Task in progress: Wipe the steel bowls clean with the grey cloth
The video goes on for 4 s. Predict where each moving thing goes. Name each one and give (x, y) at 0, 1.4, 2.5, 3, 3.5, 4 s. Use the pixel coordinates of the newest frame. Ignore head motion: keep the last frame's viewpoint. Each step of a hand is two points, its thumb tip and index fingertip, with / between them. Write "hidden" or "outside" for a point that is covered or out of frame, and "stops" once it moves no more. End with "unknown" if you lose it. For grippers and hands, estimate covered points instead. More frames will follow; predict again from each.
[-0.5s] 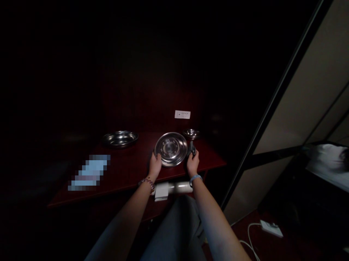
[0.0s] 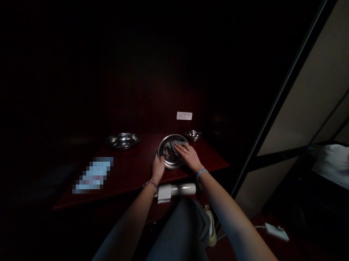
grey cloth: (176, 146) (169, 162) (178, 167) (179, 148) (179, 161) (195, 148)
right hand: (181, 154)/(174, 147) (170, 173)/(166, 164) (183, 171)/(172, 164) (182, 153)/(175, 148) (179, 168)/(175, 162) (197, 152)/(195, 145)

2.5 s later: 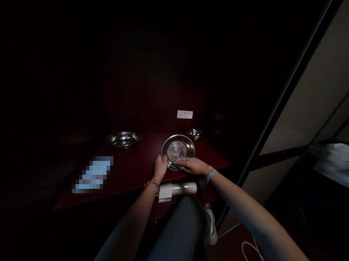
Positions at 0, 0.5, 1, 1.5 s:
grey cloth: (179, 166) (180, 147) (179, 160) (196, 147)
right hand: (184, 170)/(173, 164) (183, 152)/(176, 147) (180, 167)/(176, 162) (198, 151)/(196, 144)

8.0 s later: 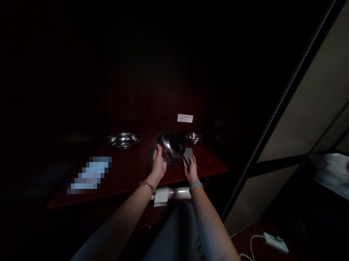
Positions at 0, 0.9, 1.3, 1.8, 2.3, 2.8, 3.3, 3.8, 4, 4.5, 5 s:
steel bowl: (171, 146) (167, 161) (167, 161) (165, 161) (167, 162) (164, 163) (163, 162) (163, 162) (163, 162) (164, 164) (165, 165)
grey cloth: (188, 155) (186, 156) (186, 156) (181, 155) (173, 151) (163, 154) (156, 157) (152, 154) (156, 150) (168, 149) (177, 153)
left hand: (159, 145)/(165, 144) (152, 160)/(156, 155) stops
right hand: (190, 157)/(192, 154) (189, 158)/(192, 154) (189, 157)/(192, 154) (181, 160)/(181, 152) (175, 156)/(172, 150) (163, 157)/(162, 148) (158, 165)/(151, 155) (150, 155)/(149, 154) (154, 152)/(153, 151) (165, 150)/(164, 149) (180, 153)/(176, 150)

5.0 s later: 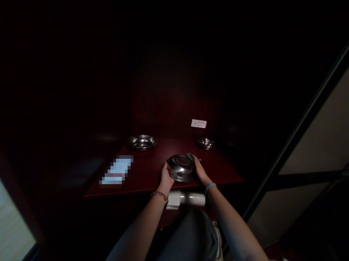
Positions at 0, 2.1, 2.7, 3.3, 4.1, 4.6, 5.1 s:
grey cloth: (191, 157) (170, 158) (183, 157) (188, 159) (209, 163) (204, 162) (197, 163)
right hand: (195, 158)/(191, 154) (172, 158)/(171, 153) (183, 157)/(181, 152) (188, 159)/(188, 155) (213, 163)/(209, 161) (208, 161)/(206, 159) (199, 164)/(197, 161)

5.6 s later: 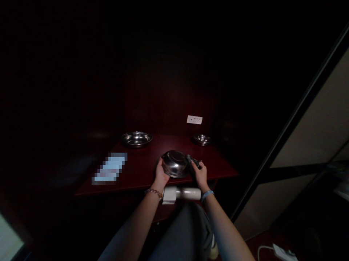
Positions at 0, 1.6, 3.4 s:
steel bowl: (176, 164) (175, 163) (182, 160)
grey cloth: (192, 161) (169, 169) (206, 170)
left hand: (163, 158)/(167, 155) (164, 157)/(169, 155) (169, 156)/(178, 153)
right hand: (192, 162)/(192, 164) (169, 176)/(166, 166) (197, 171)/(194, 153)

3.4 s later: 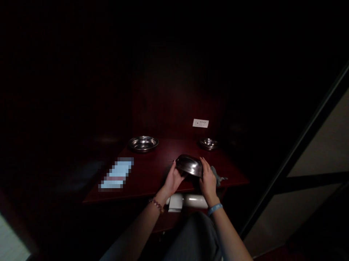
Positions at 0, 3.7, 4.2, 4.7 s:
steel bowl: (189, 166) (194, 160) stops
small steel bowl: (208, 144) (207, 140) (196, 145) (195, 148)
left hand: (176, 162)/(184, 159) (181, 150)/(183, 148) (184, 143)/(184, 141) (182, 144)/(184, 141)
right hand: (205, 178)/(201, 159) (214, 144)/(213, 147) unknown

